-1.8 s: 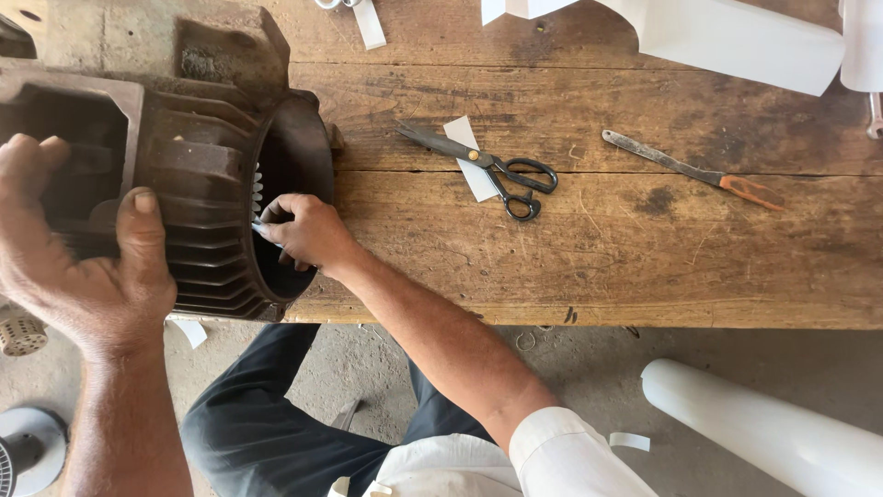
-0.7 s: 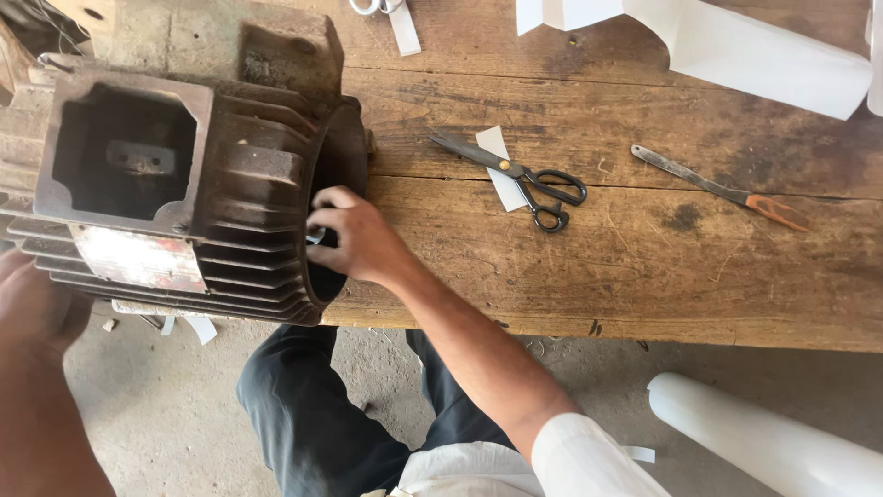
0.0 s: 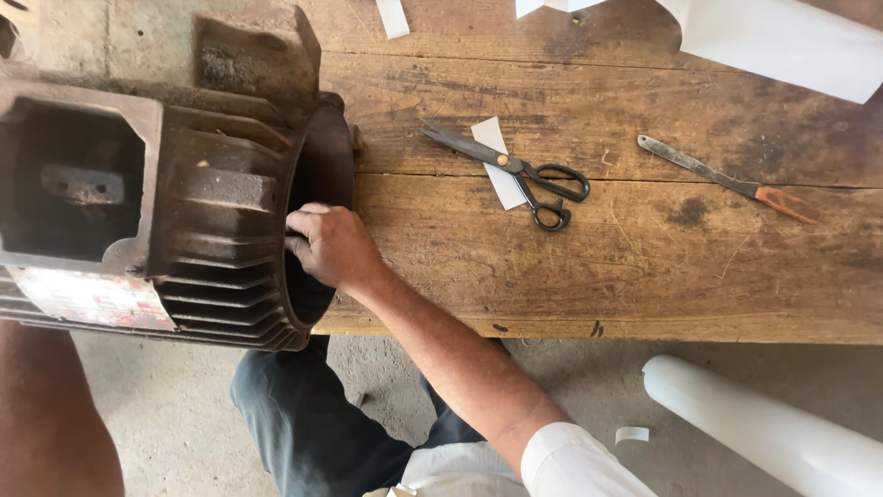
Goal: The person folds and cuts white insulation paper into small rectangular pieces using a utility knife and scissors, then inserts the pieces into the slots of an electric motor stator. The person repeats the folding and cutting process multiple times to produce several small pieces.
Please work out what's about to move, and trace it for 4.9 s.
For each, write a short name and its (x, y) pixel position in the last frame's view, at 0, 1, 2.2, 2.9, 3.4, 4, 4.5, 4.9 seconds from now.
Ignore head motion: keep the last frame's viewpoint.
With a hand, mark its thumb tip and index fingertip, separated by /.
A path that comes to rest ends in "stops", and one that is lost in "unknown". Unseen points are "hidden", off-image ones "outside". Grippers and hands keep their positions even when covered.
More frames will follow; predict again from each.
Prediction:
black-handled scissors: (510, 164) (510, 164) (510, 164) (567, 203) (585, 202) (609, 206) (785, 227) (817, 233)
small white paper strip: (499, 163) (499, 163) (499, 163) (499, 163) (499, 163) (527, 156) (482, 139) (476, 141)
left hand: (82, 210)/(86, 210) (99, 224)/(110, 228) (34, 227)/(11, 189) (258, 291)/(250, 278) (552, 282)/(558, 220) (524, 239)/(503, 179) (495, 227)/(466, 175) (499, 227)/(468, 177)
right hand: (282, 246)/(283, 234) (277, 247)/(272, 231) (376, 210)/(384, 214) (563, 225)/(593, 214) (566, 213)/(597, 204) (589, 226)/(621, 219) (752, 230)/(792, 217) (603, 85)/(629, 54)

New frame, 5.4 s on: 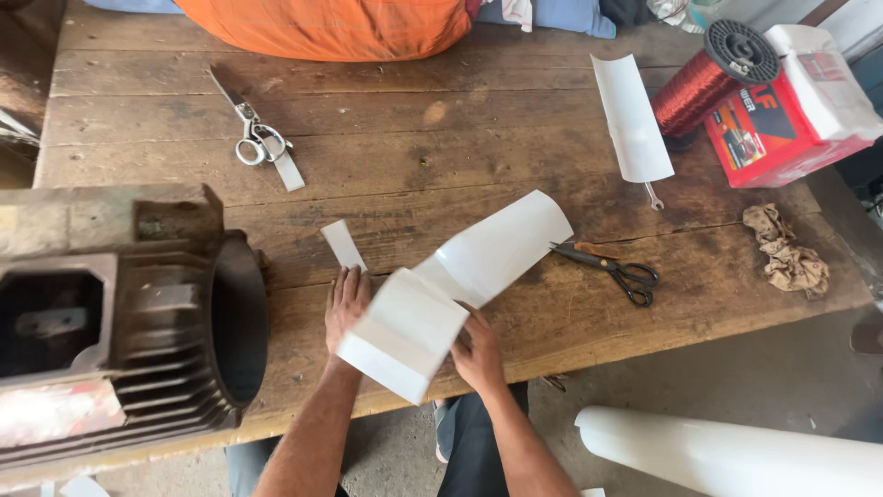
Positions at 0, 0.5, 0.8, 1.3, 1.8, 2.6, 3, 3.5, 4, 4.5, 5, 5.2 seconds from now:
black-handled scissors: (610, 265) (610, 265) (610, 265) (610, 265) (610, 265) (610, 265) (610, 265) (610, 265) (610, 265) (603, 265) (633, 277) (634, 274)
small white paper strip: (344, 247) (318, 280) (305, 278) (270, 334) (274, 345) (282, 345) stops
long creased white insulation sheet: (448, 276) (456, 307) (456, 306) (453, 309) (448, 310) (419, 324) (450, 315) (418, 334) (382, 342) (389, 340) stops
left hand: (381, 299)/(365, 269) (353, 320)/(334, 300) (353, 313)/(337, 288) (315, 355)/(287, 332) (336, 374)/(309, 340) (412, 400)/(398, 356) (443, 398)/(439, 351) (463, 436)/(468, 424) (469, 350)/(468, 316) (476, 354)/(473, 315) stops
right hand: (451, 337)/(449, 317) (457, 364)/(460, 346) (455, 361)/(459, 345) (453, 365)/(455, 348) (448, 368)/(449, 348) (491, 336)/(496, 328) (517, 286)/(521, 273) (450, 379)/(453, 331) (497, 313)/(495, 308) (548, 255)/(559, 239) (584, 259)/(589, 243) (510, 246)/(510, 227)

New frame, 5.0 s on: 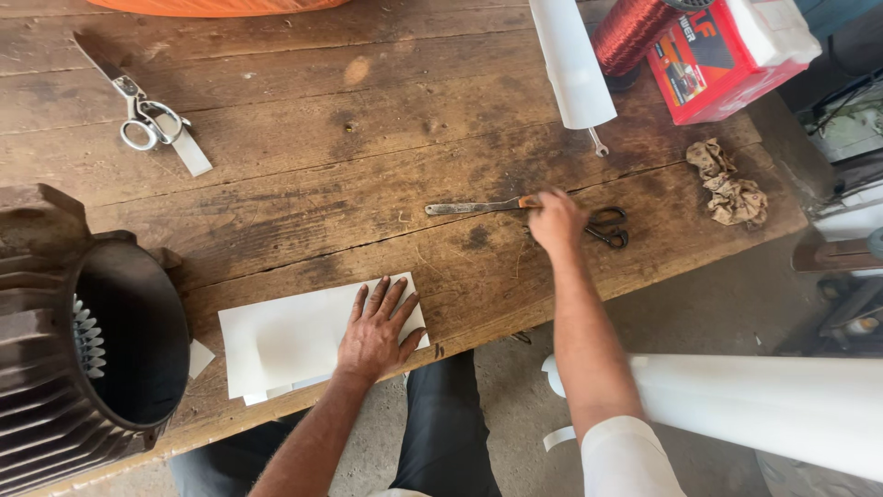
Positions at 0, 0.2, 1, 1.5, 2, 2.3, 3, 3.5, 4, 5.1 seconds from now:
orange-handled utility knife: (497, 206) (502, 203) (490, 283) (495, 287) (491, 289) (492, 288) (490, 270) (491, 245) (505, 265) (525, 240)
long creased white insulation sheet: (322, 335) (322, 334) (330, 333) (351, 316) (343, 318) (345, 319) (340, 324) (340, 321) (339, 322) (352, 322)
left hand: (424, 333)/(414, 293) (423, 330)/(414, 290) (431, 320)/(406, 281) (397, 317)/(369, 280) (363, 339)/(321, 299) (362, 334)/(322, 298) (419, 326)/(413, 294) (419, 326)/(413, 294) (418, 325)/(411, 293) (439, 363)/(427, 305)
right hand: (530, 213)/(533, 195) (450, 208)/(447, 188) (431, 272)/(417, 263) (433, 285)/(426, 275) (432, 291)/(427, 280) (430, 289)/(423, 280) (436, 293)/(433, 286) (422, 247)/(422, 242) (443, 274)/(435, 269) (413, 270)/(434, 242)

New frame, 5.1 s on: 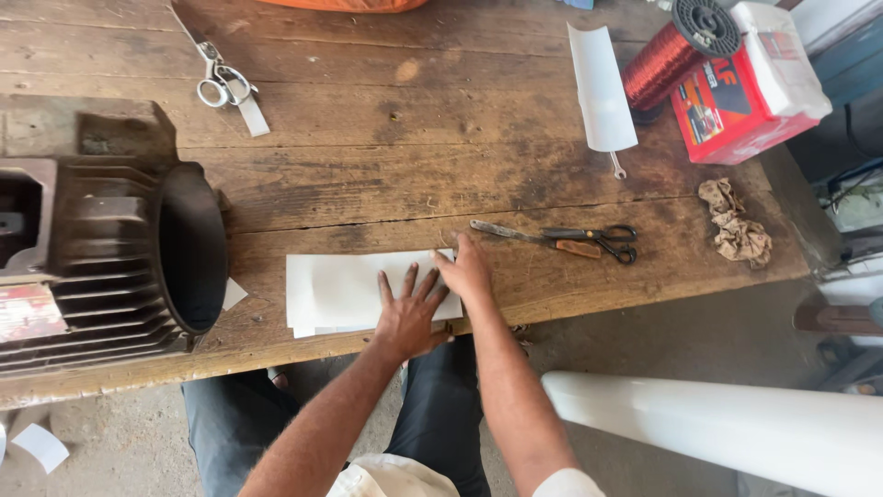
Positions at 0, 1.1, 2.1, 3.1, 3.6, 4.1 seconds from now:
long creased white insulation sheet: (373, 291) (381, 270) (398, 273) (390, 274) stops
left hand: (448, 337)/(443, 284) (380, 337)/(390, 348) (397, 316)/(401, 284) (402, 306)/(407, 279) (400, 308)/(408, 280) (394, 301)/(403, 283)
right hand: (433, 254)/(455, 232) (381, 240)/(396, 209) (433, 279)/(450, 253) (440, 248)/(444, 220) (457, 245)/(465, 223) (435, 246)/(439, 238)

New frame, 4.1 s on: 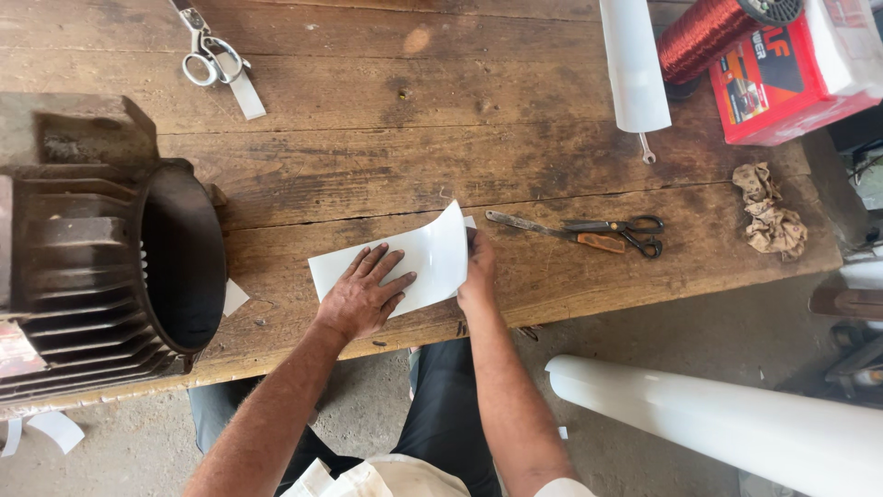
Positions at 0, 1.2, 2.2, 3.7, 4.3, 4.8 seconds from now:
left hand: (405, 296)/(414, 276) (355, 313)/(348, 288) (345, 311)/(334, 292) stops
right hand: (448, 236)/(453, 227) (414, 255)/(407, 236) (394, 266)/(406, 242) stops

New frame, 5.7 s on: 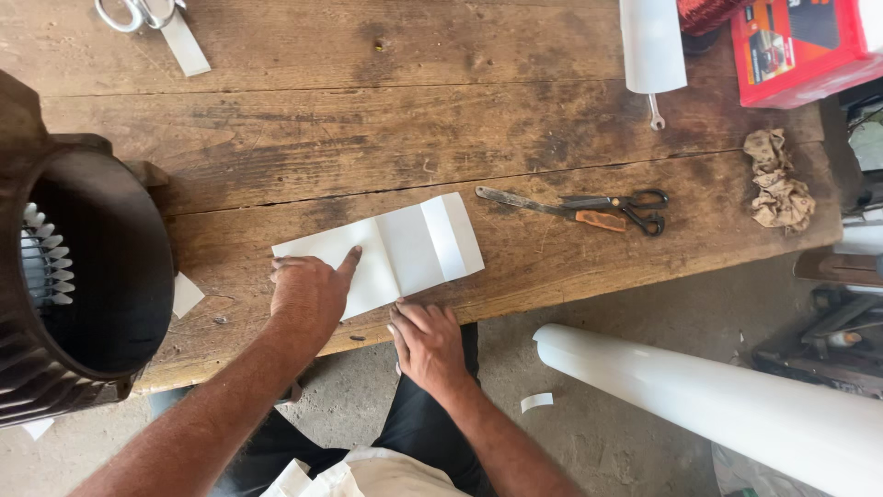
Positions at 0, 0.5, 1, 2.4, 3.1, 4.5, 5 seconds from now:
orange-handled utility knife: (552, 210) (558, 211) (526, 251) (480, 235) (563, 228) (556, 234) (556, 234)
long creased white insulation sheet: (382, 257) (380, 255) (380, 253) (383, 257) (385, 261) (366, 274) (352, 274)
left hand: (335, 309)/(354, 245) (333, 284)/(355, 241) (353, 296)/(358, 246) (369, 307)/(355, 250) (362, 356)/(356, 260) (329, 259)/(323, 234) (349, 290)/(337, 265)
right hand: (389, 325)/(393, 313) (495, 196)/(502, 171) (447, 232)/(447, 219) (408, 276)/(396, 274) (491, 224)/(491, 219) (389, 252)/(401, 224) (368, 248)/(389, 230)

